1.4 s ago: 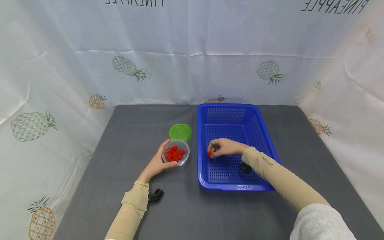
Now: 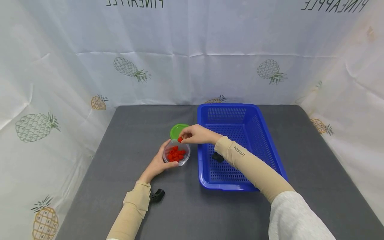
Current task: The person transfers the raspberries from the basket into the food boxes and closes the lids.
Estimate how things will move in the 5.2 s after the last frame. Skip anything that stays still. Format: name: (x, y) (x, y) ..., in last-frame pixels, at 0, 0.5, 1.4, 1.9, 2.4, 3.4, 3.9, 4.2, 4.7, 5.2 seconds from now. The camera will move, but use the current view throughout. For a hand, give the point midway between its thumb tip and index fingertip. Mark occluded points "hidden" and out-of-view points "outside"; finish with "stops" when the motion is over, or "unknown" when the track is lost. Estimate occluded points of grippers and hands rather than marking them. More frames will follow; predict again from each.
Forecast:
green plastic lid: (179, 131) (179, 131) (179, 131) (179, 131) (179, 131) (177, 133) (174, 127) (168, 119) (169, 123) (171, 142)
left hand: (173, 152) (172, 152) (171, 151) (157, 130) (152, 116) (156, 117) (153, 115) (149, 113) (157, 120) (162, 145)
right hand: (180, 143) (179, 147) (178, 146) (177, 118) (185, 111) (180, 116) (176, 116) (178, 109) (178, 119) (184, 143)

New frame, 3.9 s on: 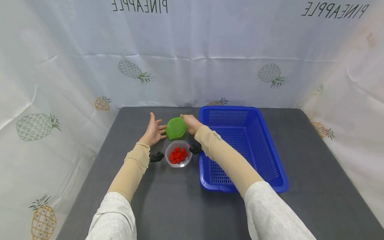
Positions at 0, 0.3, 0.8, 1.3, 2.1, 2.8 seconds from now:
green plastic lid: (176, 128) (171, 120) (172, 123) (174, 143) (176, 152) (176, 152)
left hand: (155, 116) (152, 114) (160, 121) (164, 146) (166, 164) (169, 162)
right hand: (178, 118) (180, 111) (181, 120) (186, 144) (187, 159) (186, 160)

